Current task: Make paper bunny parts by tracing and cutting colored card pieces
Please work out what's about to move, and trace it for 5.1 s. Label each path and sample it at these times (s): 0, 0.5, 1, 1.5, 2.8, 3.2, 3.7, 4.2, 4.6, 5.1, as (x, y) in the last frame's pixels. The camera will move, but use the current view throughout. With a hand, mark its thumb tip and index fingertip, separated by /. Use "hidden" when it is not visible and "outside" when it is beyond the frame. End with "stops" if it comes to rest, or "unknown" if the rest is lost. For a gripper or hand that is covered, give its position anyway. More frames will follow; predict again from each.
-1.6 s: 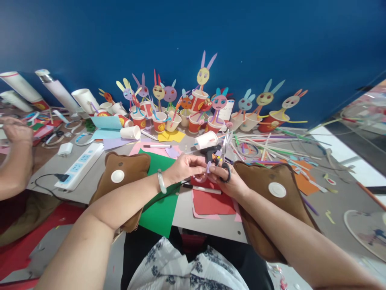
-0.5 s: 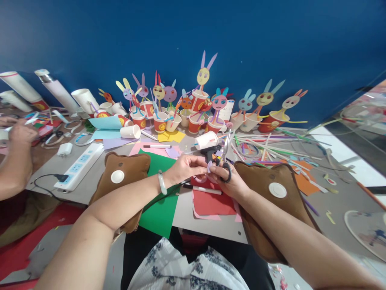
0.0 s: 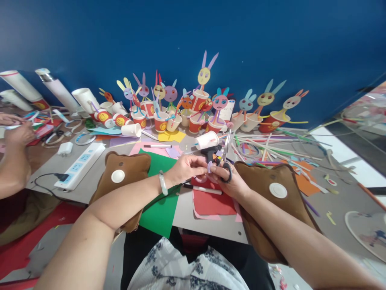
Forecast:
left hand: (213, 170)/(208, 171) (210, 171)/(205, 161) (207, 170)/(207, 168) (206, 168)/(210, 166) (214, 165)/(206, 169) stops
right hand: (209, 167)/(217, 174) (209, 167)/(216, 174) (209, 167)/(213, 172) (208, 167)/(212, 172) (205, 171)/(211, 174) (206, 171)/(212, 175) (206, 170)/(209, 173) (206, 170)/(209, 175) (205, 172)/(209, 170) (205, 171)/(211, 175)

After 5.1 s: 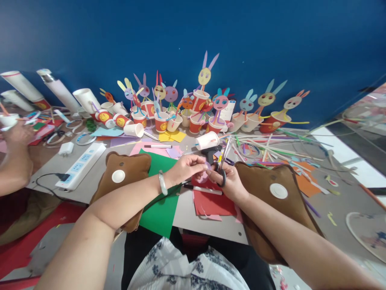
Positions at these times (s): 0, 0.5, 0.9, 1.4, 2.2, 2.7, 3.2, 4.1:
black-handled scissors: (222, 164) (221, 164) (219, 168) (219, 167) (208, 166) (180, 153) (176, 154) (173, 154)
small purple paper cutout: (208, 167) (207, 167) (205, 168) (199, 161) (204, 168) (185, 147) (182, 149) (203, 175)
left hand: (211, 167)/(206, 170) (209, 163)/(203, 170) (214, 168)/(205, 171) (205, 157)/(199, 159) (212, 167)/(205, 171) (187, 144)/(183, 147) (182, 146)/(181, 150) (204, 181)/(203, 184)
right hand: (205, 172)/(211, 175) (205, 172)/(211, 175) (204, 175)/(210, 178) (205, 173)/(209, 176) (200, 179)/(206, 180) (214, 167)/(212, 169) (222, 159)/(225, 160) (222, 159)/(226, 150)

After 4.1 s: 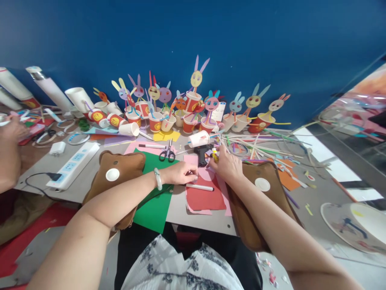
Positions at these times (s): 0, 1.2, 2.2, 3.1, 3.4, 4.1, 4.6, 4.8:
small purple paper cutout: (195, 172) (193, 159) (197, 164) (197, 164) (198, 164) (198, 164) (196, 162) (192, 159)
left hand: (196, 178)/(195, 180) (198, 157)/(191, 162) (198, 164)/(193, 161) (202, 165)/(196, 162) (201, 162)/(196, 162) (200, 164)/(194, 163) (196, 161)/(192, 161) (192, 159)/(189, 161)
right hand: (213, 157)/(217, 149) (211, 161)/(216, 157) (203, 163)/(209, 152) (201, 164)/(210, 151) (201, 163)/(211, 151) (202, 163)/(211, 151) (202, 162)/(211, 151) (206, 159)/(210, 152)

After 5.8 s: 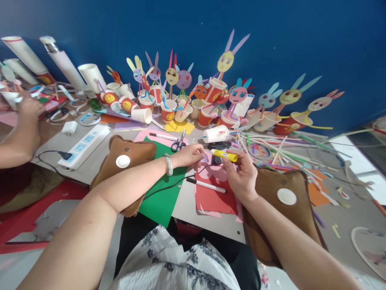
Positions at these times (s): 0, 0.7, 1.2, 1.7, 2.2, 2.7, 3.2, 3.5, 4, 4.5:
yellow glue stick: (226, 155) (216, 159) (215, 160) (212, 160) (211, 161) (211, 160) (209, 160) (211, 160) (213, 159) (210, 161)
left hand: (205, 156)/(204, 157) (197, 156)/(196, 160) stops
right hand: (223, 158)/(226, 152) (215, 161)/(215, 156) (213, 161)/(213, 157) (210, 162)/(211, 157) (209, 161)/(208, 159) (208, 161)/(209, 159) (210, 162)/(207, 159) (211, 162)/(209, 159) (211, 161)/(211, 158) (209, 163)/(209, 160)

